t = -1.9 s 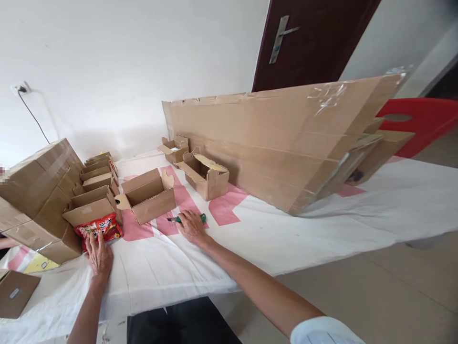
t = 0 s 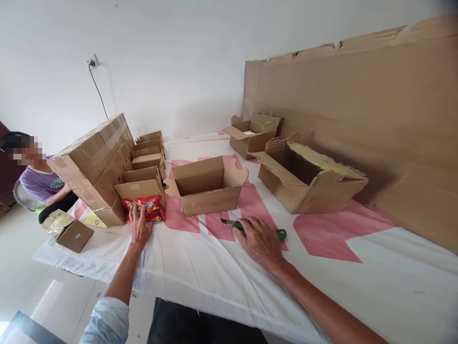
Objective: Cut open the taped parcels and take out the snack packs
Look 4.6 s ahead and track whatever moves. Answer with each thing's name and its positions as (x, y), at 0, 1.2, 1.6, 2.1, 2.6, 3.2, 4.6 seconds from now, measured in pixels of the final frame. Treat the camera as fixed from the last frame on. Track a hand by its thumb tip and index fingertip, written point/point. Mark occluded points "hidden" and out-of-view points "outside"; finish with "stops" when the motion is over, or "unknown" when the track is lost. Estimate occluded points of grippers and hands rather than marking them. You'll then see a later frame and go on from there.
small cardboard parcel with yellowish tape: (68, 231) (68, 231) (68, 231) (69, 238) (94, 247) (107, 249) (157, 262)
left hand: (149, 221)/(144, 205) (132, 257)/(134, 244) (77, 254)/(57, 251) (74, 244)/(65, 237) (101, 259)/(92, 248) (85, 240)/(80, 235) (118, 266)/(119, 265)
right hand: (237, 226)/(238, 223) (236, 231)/(241, 233) (235, 231)/(239, 234) (237, 231)/(240, 234) (236, 230)/(241, 233) (237, 229)/(239, 232) (236, 231)/(238, 229)

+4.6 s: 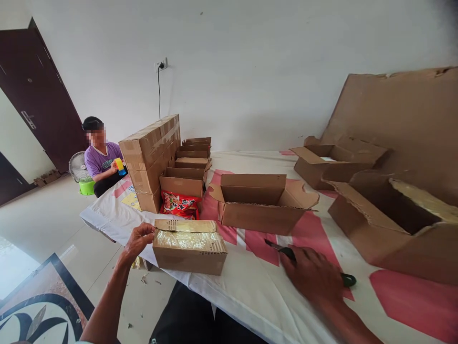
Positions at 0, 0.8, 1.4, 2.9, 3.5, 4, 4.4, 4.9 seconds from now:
left hand: (157, 234)/(156, 235) (164, 237)/(169, 231) (167, 235)/(170, 232) (168, 235)/(169, 240) (164, 234)/(166, 239) (164, 233)/(164, 243) (166, 239)/(164, 243) (166, 239)/(164, 243)
right hand: (284, 251)/(286, 251) (284, 253)/(282, 258) (253, 238)/(247, 231) (176, 234)/(167, 227) (169, 233)/(162, 235) (167, 234)/(160, 236) (168, 234)/(162, 238) (167, 236)/(161, 241)

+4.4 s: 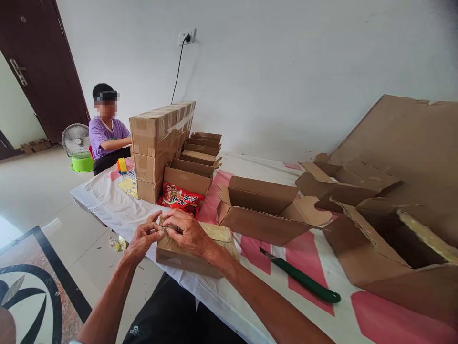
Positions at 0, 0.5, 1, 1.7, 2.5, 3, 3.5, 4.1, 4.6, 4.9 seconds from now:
left hand: (168, 233)/(163, 237) (168, 234)/(163, 237) (167, 234)/(163, 239) (161, 229)/(162, 232) (161, 230)/(164, 234) (162, 229)/(164, 239) (161, 224)/(166, 229) (167, 231)/(169, 224) (172, 234)/(177, 228) (173, 237)/(178, 227)
right hand: (168, 228)/(161, 231) (167, 229)/(160, 234) (164, 225)/(165, 234) (165, 223)/(167, 231) (165, 223)/(163, 230) (163, 223)/(163, 231) (168, 222)/(162, 225) (179, 252)/(176, 221) (289, 260)/(290, 254) (305, 283)/(310, 289)

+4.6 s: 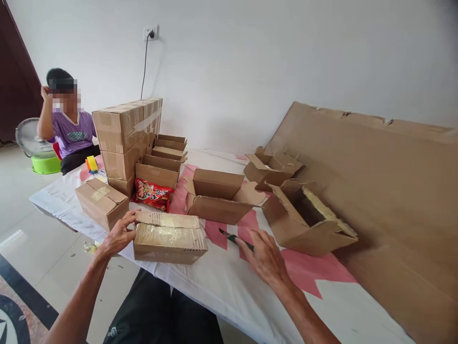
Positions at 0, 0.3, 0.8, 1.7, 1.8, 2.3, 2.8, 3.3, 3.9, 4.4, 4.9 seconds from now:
green utility knife: (250, 248) (251, 249) (208, 236) (180, 225) (180, 226) (174, 225) (192, 227) (267, 225) (242, 256) (257, 260) (257, 260)
left hand: (143, 233)/(148, 225) (143, 235)/(148, 224) (141, 240)/(149, 225) (141, 242)/(151, 226) (142, 241)/(151, 227) (141, 239)/(152, 225) (139, 239)/(152, 225) (141, 236)/(150, 216) (147, 251)/(144, 208) (145, 250)/(144, 204) (146, 246)/(147, 205)
right hand: (238, 238)/(239, 233) (250, 254)/(254, 258) (216, 239)/(215, 242) (188, 227)/(191, 234) (188, 226)/(192, 235) (185, 225)/(196, 235) (201, 228)/(211, 239) (266, 231)/(259, 230) (243, 260)/(244, 254) (183, 245)/(184, 206) (183, 243)/(183, 206)

